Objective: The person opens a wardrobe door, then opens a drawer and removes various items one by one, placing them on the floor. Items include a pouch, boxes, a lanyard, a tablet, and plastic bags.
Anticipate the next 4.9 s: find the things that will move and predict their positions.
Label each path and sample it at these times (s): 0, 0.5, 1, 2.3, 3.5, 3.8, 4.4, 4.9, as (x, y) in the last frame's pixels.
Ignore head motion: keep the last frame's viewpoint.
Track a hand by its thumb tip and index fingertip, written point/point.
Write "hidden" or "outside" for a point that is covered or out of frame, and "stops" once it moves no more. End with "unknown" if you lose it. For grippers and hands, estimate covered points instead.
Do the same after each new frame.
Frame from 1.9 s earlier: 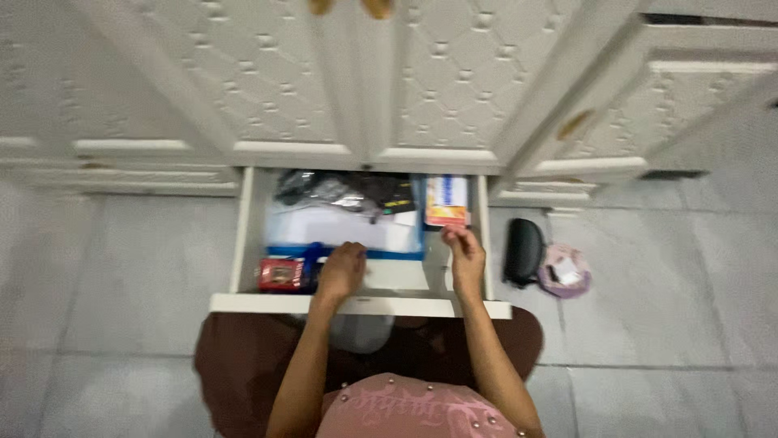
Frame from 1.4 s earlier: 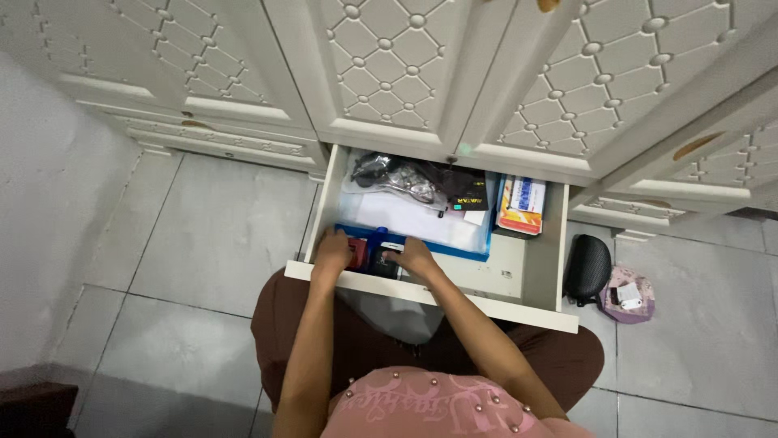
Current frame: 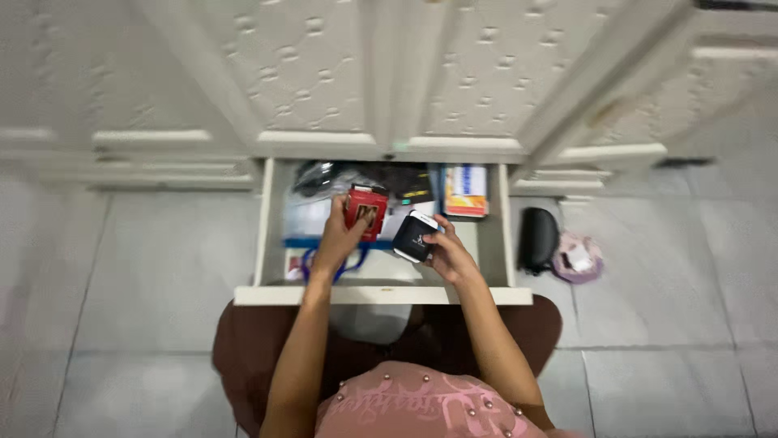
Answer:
small red box: (366, 212) (576, 265) (568, 297) stops
small black and white box: (416, 236) (615, 297) (604, 309) stops
blue lanyard with pink card holder: (319, 263) (319, 263) (319, 263) (328, 263) (356, 236) (449, 243) (641, 352) (593, 349)
left hand: (367, 216)/(355, 201) (581, 266)/(563, 249) (574, 292)/(555, 289) (295, 267)/(294, 261) (327, 246)/(311, 232) (395, 236)/(418, 223) (565, 347)/(575, 345) (542, 353)/(555, 337)
right hand: (428, 239)/(434, 215) (625, 301)/(625, 296) (616, 304)/(620, 318) (338, 264)/(332, 247) (375, 219)/(361, 223) (451, 242)/(446, 231) (642, 354)/(643, 350) (597, 344)/(598, 343)

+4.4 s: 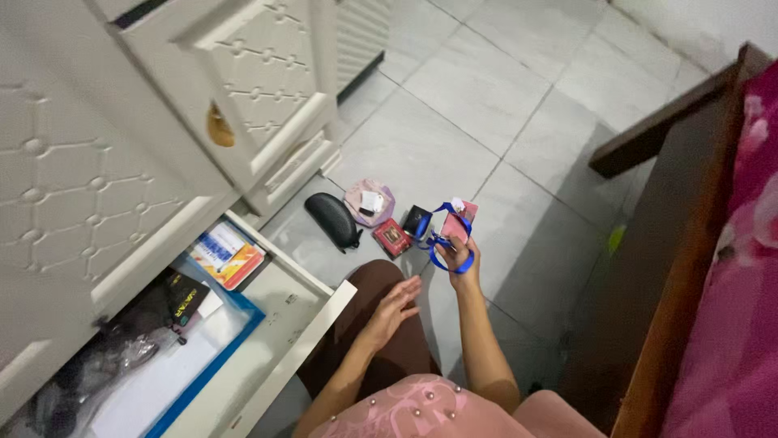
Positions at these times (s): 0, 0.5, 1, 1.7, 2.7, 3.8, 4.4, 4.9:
blue lanyard with pink card holder: (451, 235) (433, 256) stops
stack of white and orange card packets: (226, 254) (226, 254) (226, 254) (220, 253) (235, 275) (264, 345) (308, 325) (421, 233)
left hand: (404, 294)/(413, 278) (405, 303)/(403, 280) (350, 356)/(357, 343) (267, 370)/(266, 367) (261, 363)/(260, 357) (245, 361)/(256, 337) (287, 333)/(289, 310) (400, 265)/(397, 247)
right hand: (453, 234)/(453, 230) (434, 247)/(434, 246) (446, 246)/(460, 241) (218, 272)/(222, 236) (239, 308)/(247, 264) (264, 349)/(269, 294) (314, 323)/(309, 289) (430, 237)/(427, 227)

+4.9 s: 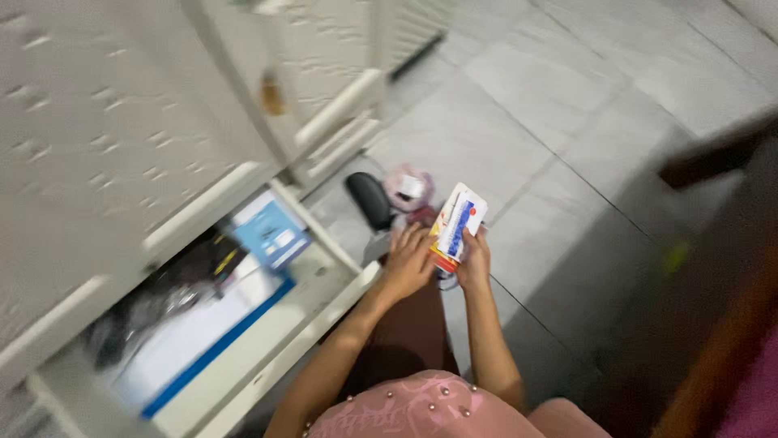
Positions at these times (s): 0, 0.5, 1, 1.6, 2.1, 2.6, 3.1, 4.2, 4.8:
stack of white and orange card packets: (457, 226) (496, 258) stops
blue Samsung memory card pack: (271, 234) (271, 234) (271, 234) (282, 235) (279, 240) (310, 236) (380, 210) (517, 209) (510, 207)
left hand: (431, 255)/(430, 236) (429, 265)/(429, 257) (315, 276)/(326, 272) (262, 327)/(269, 321) (257, 317)/(264, 311) (297, 280)/(304, 283) (359, 246)/(363, 248) (405, 247)/(397, 251) (384, 273)/(386, 263)
right hand: (466, 231)/(464, 221) (499, 254)/(504, 260) (443, 211)/(455, 203) (303, 250)/(307, 251) (300, 258)/(302, 261) (338, 276)/(336, 257) (416, 232)/(411, 221) (528, 221)/(533, 213) (484, 227)/(489, 219)

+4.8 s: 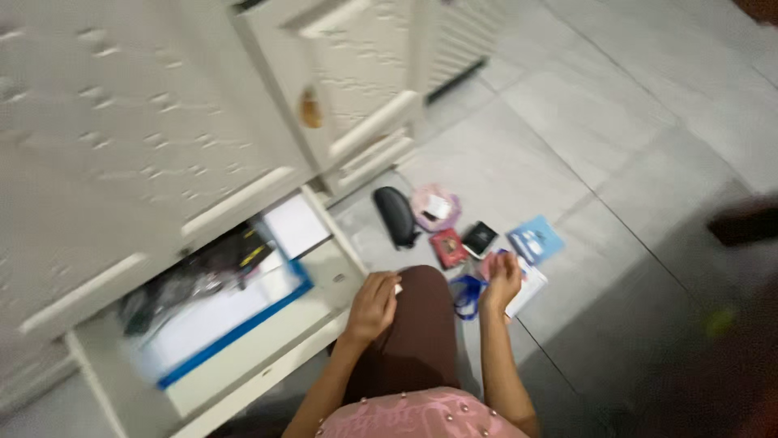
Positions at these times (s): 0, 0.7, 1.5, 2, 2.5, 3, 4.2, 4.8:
white notepad: (295, 225) (299, 224) (282, 261) (296, 288) (411, 232) (523, 274) (523, 284) (523, 284)
left hand: (390, 290)/(393, 281) (312, 319)/(309, 312) (262, 306)/(275, 297) (274, 307)/(280, 301) (352, 284)/(358, 276) (401, 286)/(399, 276) (318, 314)/(312, 301) (312, 308)/(307, 298)
right hand: (502, 257)/(508, 250) (306, 245)/(310, 242) (311, 272)/(314, 274) (321, 307)/(324, 296) (432, 258)/(432, 249) (520, 287)/(528, 288) (308, 240)/(314, 244) (305, 229)/(310, 236)

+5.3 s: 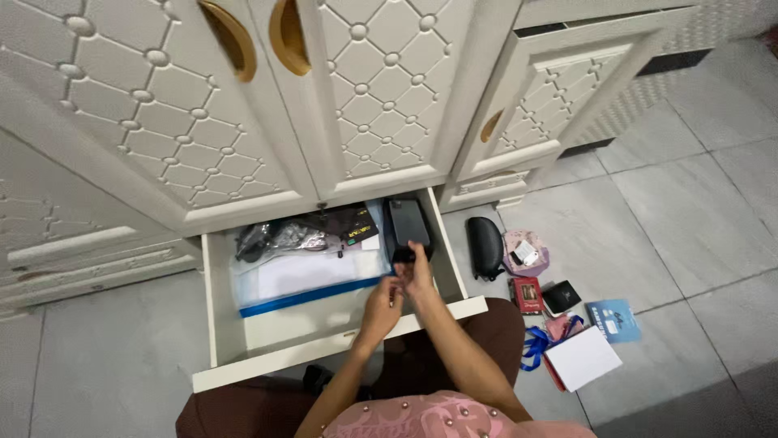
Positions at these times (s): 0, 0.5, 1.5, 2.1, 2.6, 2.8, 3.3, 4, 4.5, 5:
black iPhone box: (408, 226) (443, 250) (607, 279) (602, 274) stops
dark brown cloth pouch with script logo: (333, 221) (333, 221) (333, 221) (333, 221) (333, 221) (333, 221) (333, 221) (310, 248) (262, 313) (255, 312)
left hand: (399, 289)/(397, 282) (428, 277)/(417, 258) (506, 315)/(501, 309) (503, 315)/(498, 310) (446, 317)/(453, 298) (380, 316)/(376, 318) (378, 326)/(359, 330) (329, 304)/(320, 295) (274, 313)/(288, 320) (275, 315)/(285, 321)
right hand: (413, 241)/(405, 248) (445, 293)/(454, 280) (618, 278)/(607, 289) (617, 290)/(604, 292) (535, 307)/(534, 301) (491, 267)/(488, 265) (341, 249)/(346, 232) (324, 272)/(311, 265) (331, 258)/(326, 242) (320, 269)/(318, 247)

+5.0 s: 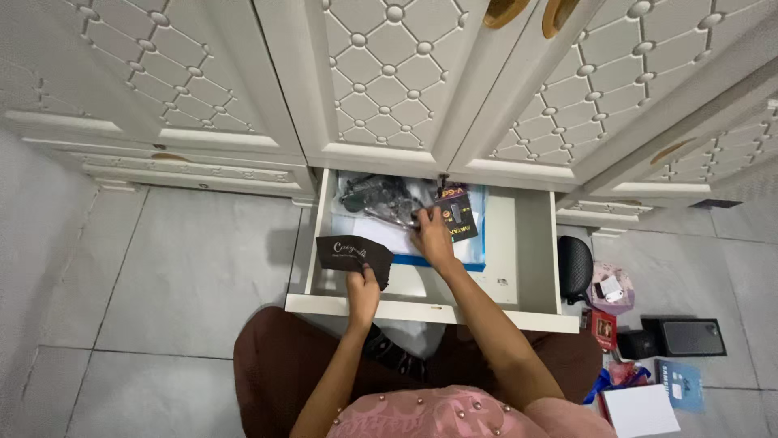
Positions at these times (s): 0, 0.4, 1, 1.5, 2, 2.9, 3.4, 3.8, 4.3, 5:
dark brown cloth pouch with script logo: (354, 257) (353, 257) (341, 285) (195, 295) (219, 298) (232, 314) stops
clear plastic bag of black accessories: (381, 201) (371, 222) (368, 259) (224, 265) (237, 273) stops
black V-Gen memory card pack: (457, 214) (457, 214) (457, 214) (457, 214) (457, 214) (437, 239) (440, 223) (434, 234) (431, 239) (326, 247)
small white card: (468, 223) (468, 223) (468, 223) (468, 223) (468, 223) (468, 223) (468, 223) hidden hidden (357, 230)
left hand: (368, 265)/(374, 274) (362, 254)/(351, 246) (380, 285)/(382, 277) (245, 278)/(216, 271) (241, 278)/(234, 274) (383, 273)/(379, 255) (396, 270)/(393, 262) (394, 270)/(391, 263) (394, 270)/(389, 265) (317, 257)/(318, 250)
right hand: (414, 236)/(419, 214) (406, 265)/(411, 248) (401, 330)/(398, 315) (381, 287)/(380, 280) (366, 295)/(363, 291) (440, 260)/(458, 225) (424, 249)/(460, 230) (428, 253)/(457, 231) (429, 249)/(447, 238) (368, 249)/(364, 237)

